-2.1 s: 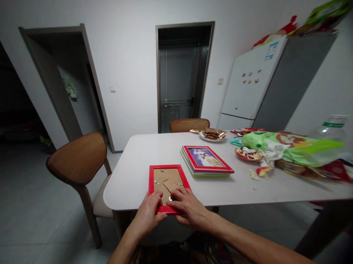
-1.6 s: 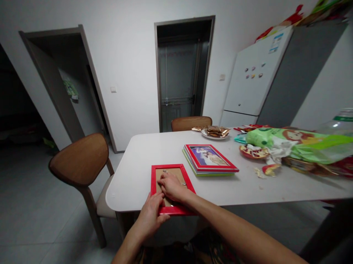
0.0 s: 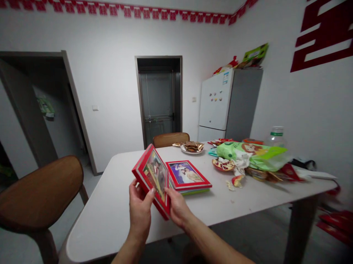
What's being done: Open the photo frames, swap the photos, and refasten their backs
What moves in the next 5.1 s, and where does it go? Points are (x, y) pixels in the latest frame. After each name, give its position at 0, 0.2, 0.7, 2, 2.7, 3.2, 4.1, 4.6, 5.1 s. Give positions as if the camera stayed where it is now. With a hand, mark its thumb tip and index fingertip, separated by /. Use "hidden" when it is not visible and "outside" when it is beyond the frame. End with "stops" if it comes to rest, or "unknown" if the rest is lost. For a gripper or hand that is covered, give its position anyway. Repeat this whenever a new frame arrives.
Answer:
red photo frame (couple in red dress and dark suit): (154, 180) (180, 165) (189, 172) (144, 171) (144, 171) (147, 169) (154, 224) (153, 221) (156, 221)
photo of couple in red dress and dark suit: (155, 178) (179, 164) (188, 172) (144, 170) (144, 170) (146, 168) hidden hidden hidden
left hand: (152, 186)/(143, 178) (168, 176)/(160, 169) (184, 187)/(177, 178) (138, 165)/(129, 154) (125, 157)/(137, 173) (137, 180)/(142, 187) (155, 263)/(166, 228) (161, 262)/(171, 239) outside/(148, 250)
right hand: (164, 186)/(160, 185) (190, 166)/(186, 163) (198, 172)/(195, 173) (147, 165)/(151, 147) (150, 155)/(147, 170) (146, 181)/(146, 176) (165, 203)/(160, 190) (169, 212)/(166, 199) (168, 212)/(165, 211)

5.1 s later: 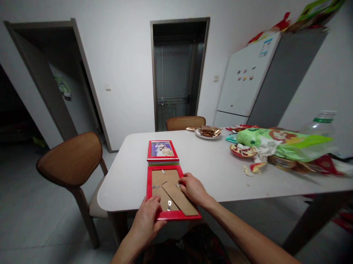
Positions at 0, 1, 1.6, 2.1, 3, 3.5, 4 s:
brown backing board with stand: (170, 191) (166, 187) (164, 188) (165, 188) (129, 186) (130, 189) (122, 191)
left hand: (163, 222)/(164, 210) (161, 215)/(162, 195) (163, 217)/(163, 201) (162, 216)/(162, 197) (123, 192)/(121, 182) (119, 193)/(119, 184) (179, 201)/(178, 182)
right hand: (182, 185)/(178, 184) (164, 194)/(162, 193) (159, 174)/(160, 173) (163, 182)/(163, 175) (172, 179)/(171, 171) (185, 182)/(183, 172) (182, 176)/(182, 162)

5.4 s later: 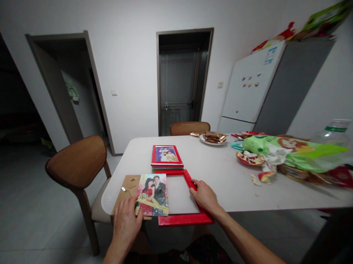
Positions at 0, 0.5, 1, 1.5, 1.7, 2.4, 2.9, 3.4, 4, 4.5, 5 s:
brown backing board with stand: (129, 191) (129, 191) (129, 191) (129, 191) (129, 191) (129, 191) (129, 191) (129, 191) (133, 195) (134, 193) (172, 193)
photo of couple in red dress and dark suit: (152, 194) (150, 193) (156, 174) (182, 186) (178, 189) (177, 190) (174, 192) (174, 193) (172, 194) (175, 193) hidden
left hand: (139, 208)/(139, 198) (151, 213)/(159, 200) (143, 177)/(144, 171) (165, 202)/(162, 189) (168, 211)/(166, 195) (168, 215)/(168, 198) (169, 215)/(169, 200) (171, 220)/(167, 197) (141, 219)/(138, 194) (124, 210)/(125, 199) (168, 211)/(167, 198)
right hand: (193, 187)/(192, 181) (191, 189)/(189, 182) (171, 188)/(166, 188) (192, 182)/(183, 177) (189, 184)/(180, 181) (187, 182)/(181, 184) (183, 186)/(185, 180) (182, 184)/(180, 182) (174, 191)/(171, 184) (137, 210)/(132, 194) (188, 205)/(177, 194)

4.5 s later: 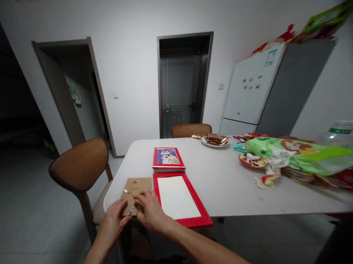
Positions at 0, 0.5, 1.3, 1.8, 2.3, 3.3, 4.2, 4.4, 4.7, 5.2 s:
brown backing board with stand: (136, 196) (174, 197) (176, 197) (177, 198) (178, 198) (178, 197) (176, 198) stops
left hand: (126, 214)/(127, 201) (170, 215)/(169, 201) (178, 232)/(173, 211) (178, 231)/(173, 209) (177, 230)/(173, 210) (174, 230)/(171, 205) (174, 231)/(171, 206) (173, 229)/(171, 204) (173, 231)/(170, 204) (174, 234)/(172, 207)
right hand: (139, 213)/(134, 197) (190, 208)/(179, 197) (189, 212)/(180, 204) (188, 194)/(186, 196) (190, 192)/(186, 195) (182, 216)/(176, 215) (181, 215)/(178, 218) (181, 215)/(175, 217) (166, 194)/(163, 194) (164, 192)/(166, 197)

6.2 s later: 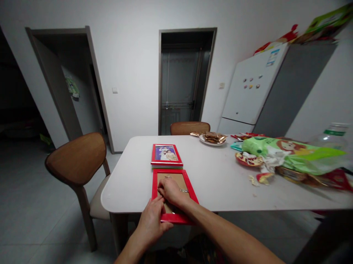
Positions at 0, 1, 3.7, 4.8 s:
red photo frame (couple in red dress and dark suit): (174, 194) (174, 195) (215, 178) (215, 178)
red photo frame (purple wedding photo): (166, 154) (166, 154) (166, 152) (172, 194)
left hand: (170, 225)/(169, 201) (170, 228)/(166, 200) (167, 170)/(164, 168) (188, 223)/(194, 209)
right hand: (161, 188)/(160, 190) (169, 174)/(170, 173) (170, 167)/(167, 158) (185, 189)/(179, 181)

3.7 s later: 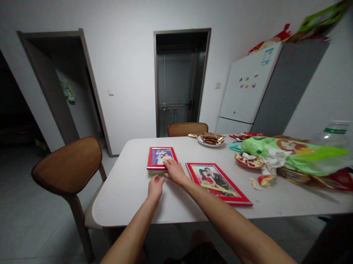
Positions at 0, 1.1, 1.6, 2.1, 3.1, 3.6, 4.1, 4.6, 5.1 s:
red photo frame (purple wedding photo): (162, 157) (168, 205) (168, 206) (169, 206) (168, 205) (168, 206) (168, 206) (169, 207) (170, 204)
brown backing board with stand: hidden (169, 203) (168, 205) (169, 204) (167, 203) (167, 205) (167, 203) (167, 199) (127, 203)
left hand: (164, 176)/(160, 174) (187, 239)/(192, 222) (169, 246)/(165, 217) (168, 248)/(164, 227) (166, 245)/(164, 218) (167, 247)/(163, 219) (167, 246)/(164, 221) (156, 210)/(152, 196) (117, 206)/(115, 196)
right hand: (166, 173)/(164, 163) (182, 198)/(176, 189) (183, 201)/(181, 190) (180, 194)/(177, 192) (155, 199)/(154, 199) (160, 188)/(160, 186) (167, 211)/(167, 201) (170, 201)/(166, 188) (182, 199)/(182, 190)

